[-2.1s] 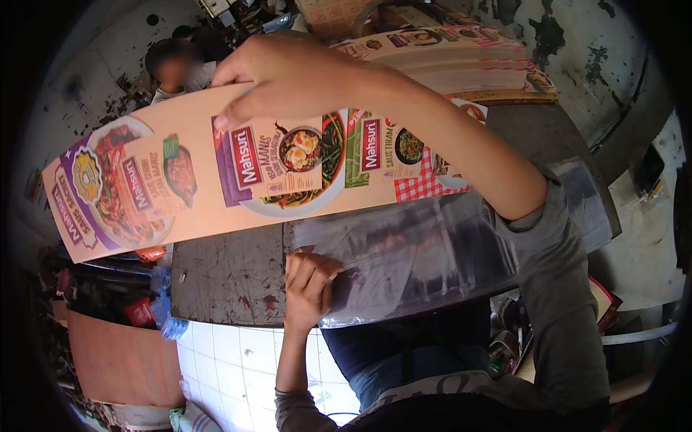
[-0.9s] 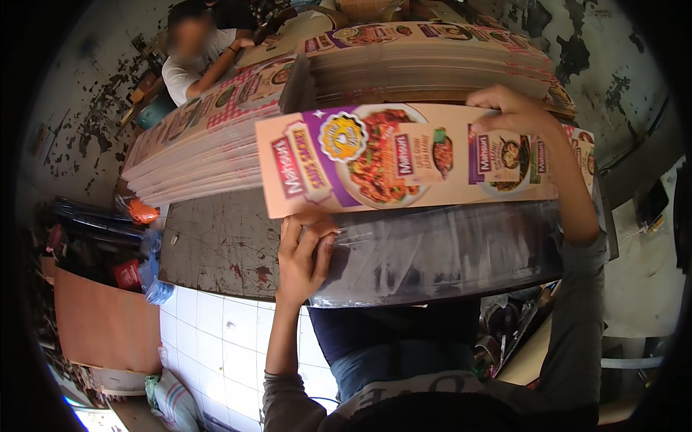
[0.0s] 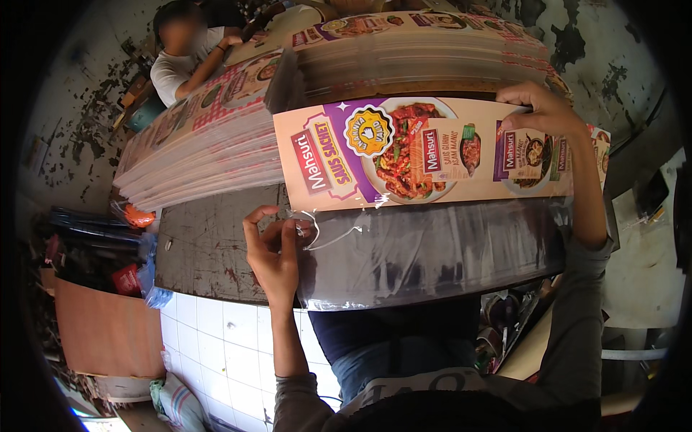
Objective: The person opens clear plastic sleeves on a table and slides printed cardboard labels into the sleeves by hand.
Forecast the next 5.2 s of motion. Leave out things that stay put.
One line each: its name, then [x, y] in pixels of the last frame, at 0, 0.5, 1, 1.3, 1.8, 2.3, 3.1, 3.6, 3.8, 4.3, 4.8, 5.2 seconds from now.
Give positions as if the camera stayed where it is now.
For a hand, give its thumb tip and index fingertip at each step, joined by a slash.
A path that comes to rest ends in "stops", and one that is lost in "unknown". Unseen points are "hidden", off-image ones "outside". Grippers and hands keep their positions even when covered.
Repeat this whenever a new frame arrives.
printed Mahsuri cardboard label: [454, 151] [456, 151] [452, 155] [452, 174] [459, 180] [461, 187] [462, 190] [459, 193] [459, 201] [461, 205] [462, 211] [463, 222]
clear plastic sleeve: [443, 251] [444, 250] [442, 252] [443, 249] [457, 237] stops
left hand: [288, 222]/[277, 210] [288, 221]/[283, 216] [289, 221]/[284, 217] [288, 227]/[282, 214] [323, 195]/[312, 161] [385, 241]/[386, 184] [367, 229]/[354, 174] [361, 217]/[353, 171] [352, 204]/[345, 169] [363, 224]/[341, 175] [360, 223]/[341, 174] [358, 220]/[340, 186]
right hand: [503, 128]/[504, 120] [507, 128]/[509, 121] [514, 135]/[520, 126] [502, 146]/[508, 137] [514, 157]/[515, 122] [511, 172]/[514, 144] [555, 163]/[551, 146] [545, 162]/[550, 149] [546, 160]/[552, 152] [575, 174]/[573, 164] [572, 174]/[575, 158] [577, 170]/[581, 166]

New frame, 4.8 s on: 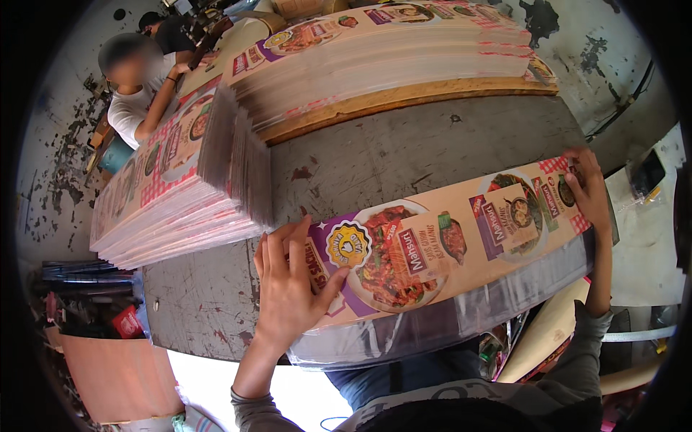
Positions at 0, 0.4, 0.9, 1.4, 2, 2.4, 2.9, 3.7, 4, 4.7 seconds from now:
printed Mahsuri cardboard label: [449, 242] [451, 253] [451, 253] [452, 254] [453, 260] [455, 266] [456, 270] [458, 268] [455, 267] [457, 263]
left hand: [337, 271]/[307, 225] [335, 269]/[309, 237] [330, 301]/[284, 243] [313, 287]/[277, 247] [318, 288]/[278, 251] [315, 288]/[279, 253] [313, 288]/[282, 256] [314, 288]/[300, 263] [318, 280]/[300, 268] [312, 277]/[288, 267]
right hand: [567, 174]/[568, 155] [572, 169]/[575, 162] [589, 170]/[583, 164] [586, 166]/[584, 165] [586, 166]/[585, 164] [585, 166]/[586, 165] [582, 167]/[585, 167] [567, 189]/[579, 184] [568, 187]/[578, 184] [573, 180]/[579, 180]

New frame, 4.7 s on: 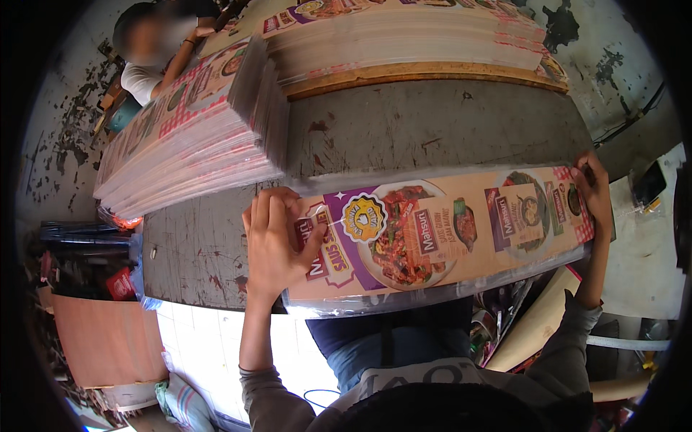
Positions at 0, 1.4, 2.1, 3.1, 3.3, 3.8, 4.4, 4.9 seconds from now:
printed Mahsuri cardboard label: [458, 227] [459, 241] [459, 241] [459, 240] [459, 240] [459, 242] [462, 236] [463, 229]
left hand: [316, 227]/[294, 213] [309, 215]/[299, 219] [307, 210]/[298, 214] [294, 218]/[285, 214] [281, 247]/[269, 229] [273, 272]/[266, 254] [279, 265]/[274, 253] [256, 264]/[269, 254]
right hand: [574, 170]/[580, 171] [573, 166]/[578, 165] [579, 162]/[586, 165] [596, 166]/[599, 165] [604, 186]/[606, 180] [604, 207]/[604, 195] [617, 229]/[605, 206] [578, 229]/[564, 201]

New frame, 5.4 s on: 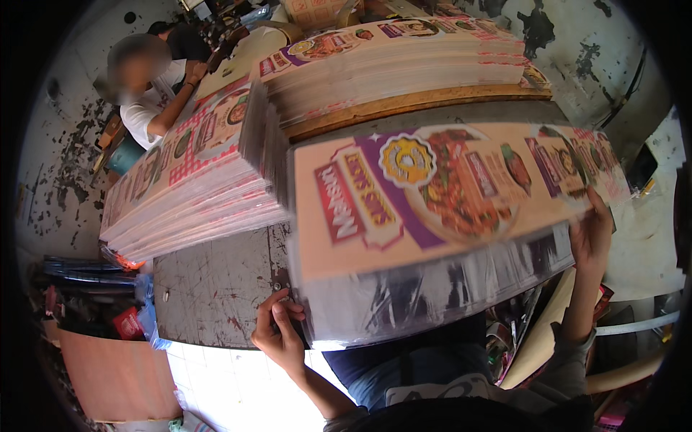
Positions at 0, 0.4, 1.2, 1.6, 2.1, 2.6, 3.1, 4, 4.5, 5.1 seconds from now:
printed Mahsuri cardboard label: [487, 186] [443, 125] [434, 137] [434, 137] [433, 141] [432, 146] [433, 146] [436, 149] [440, 143] [448, 144]
clear plastic sleeve: [487, 184] [443, 123] [434, 136] [434, 136] [433, 138] [432, 144] [433, 144] [436, 147] [440, 141] [448, 142]
left hand: [274, 300]/[282, 293] [274, 301]/[282, 293] [270, 305]/[281, 299] [311, 238]/[304, 217] [361, 157]/[351, 129] [367, 164]/[345, 129] [347, 148]/[339, 141] [339, 139]/[333, 136] [327, 148]/[320, 126] [310, 146]/[303, 132]
right hand: [594, 189]/[579, 174] [524, 125]/[508, 121] [477, 163]/[466, 171] [460, 132]/[457, 123] [445, 122]/[450, 112] [435, 130]/[440, 106] [440, 122]/[448, 115] [439, 117]/[449, 114] [449, 109]/[457, 105] [455, 106]/[460, 106]

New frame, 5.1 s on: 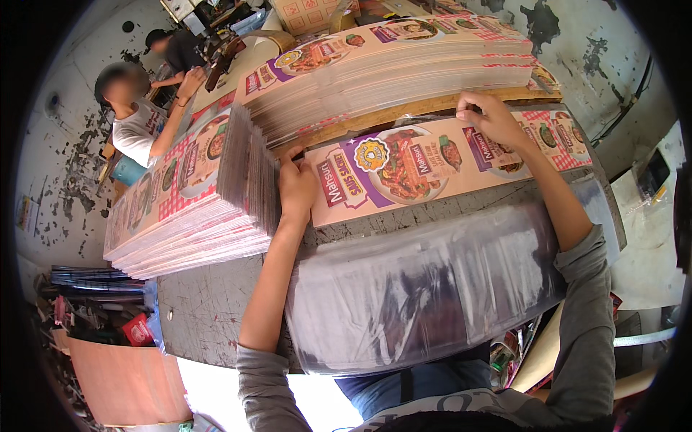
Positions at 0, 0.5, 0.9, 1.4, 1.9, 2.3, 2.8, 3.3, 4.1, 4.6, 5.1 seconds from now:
printed Mahsuri cardboard label: [452, 157] [451, 158] [437, 167] [436, 164] [437, 163] [431, 157] stops
clear plastic sleeve: [452, 154] [451, 156] [437, 164] [435, 163] [437, 162] [431, 156] stops
left hand: [305, 163]/[298, 148] [307, 158]/[297, 147] [383, 206]/[383, 152] [386, 227]/[386, 163] [394, 226]/[387, 158] [393, 218]/[377, 155] [390, 213]/[370, 151] [402, 257]/[393, 194] [334, 294]/[295, 260] [330, 297]/[300, 273] [330, 291]/[308, 263]
right hand: [459, 114]/[465, 114] [457, 119]/[461, 118] [441, 121]/[445, 119] [440, 124]/[436, 119] [438, 128]/[438, 124] [436, 135]/[434, 128] [438, 136]/[433, 124] [440, 128]/[433, 113] [435, 47]/[443, 35] [436, 40]/[448, 31] [454, 34]/[445, 23]

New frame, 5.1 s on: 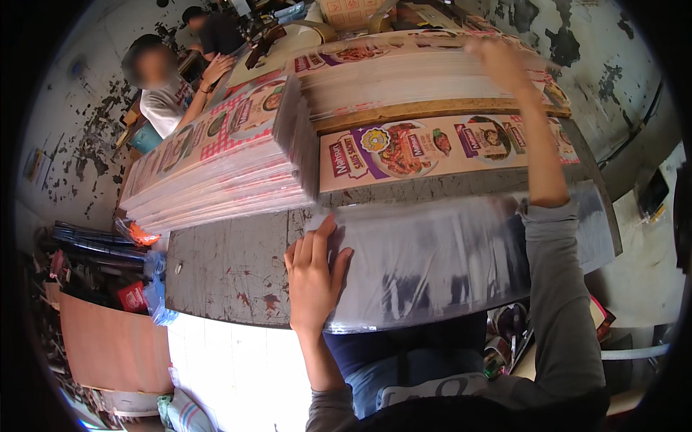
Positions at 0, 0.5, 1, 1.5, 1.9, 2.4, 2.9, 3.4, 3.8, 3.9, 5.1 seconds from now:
printed Mahsuri cardboard label: [405, 45] [474, 166] [482, 210] [337, 145] [286, 199] [273, 194] [425, 186] [454, 178] [454, 178] [457, 172] [456, 172]
left hand: [346, 251]/[331, 222] [336, 255]/[341, 240] [332, 256]/[339, 242] [336, 258]/[339, 261] [326, 257]/[328, 256] [326, 258]/[327, 255] [317, 249]/[311, 245] [294, 243]/[279, 229] [296, 247]/[287, 230] [295, 248]/[288, 232] [292, 246]/[282, 232]
right hand: [474, 47]/[468, 37] [582, 211]/[580, 192] [535, 210]/[539, 174] [407, 80]/[430, 71] [299, 152]/[329, 140] [276, 142]/[311, 130] [472, 140]/[486, 141] [517, 132]/[527, 136] [525, 135]/[540, 138] [530, 133]/[546, 137] [534, 131]/[548, 135]

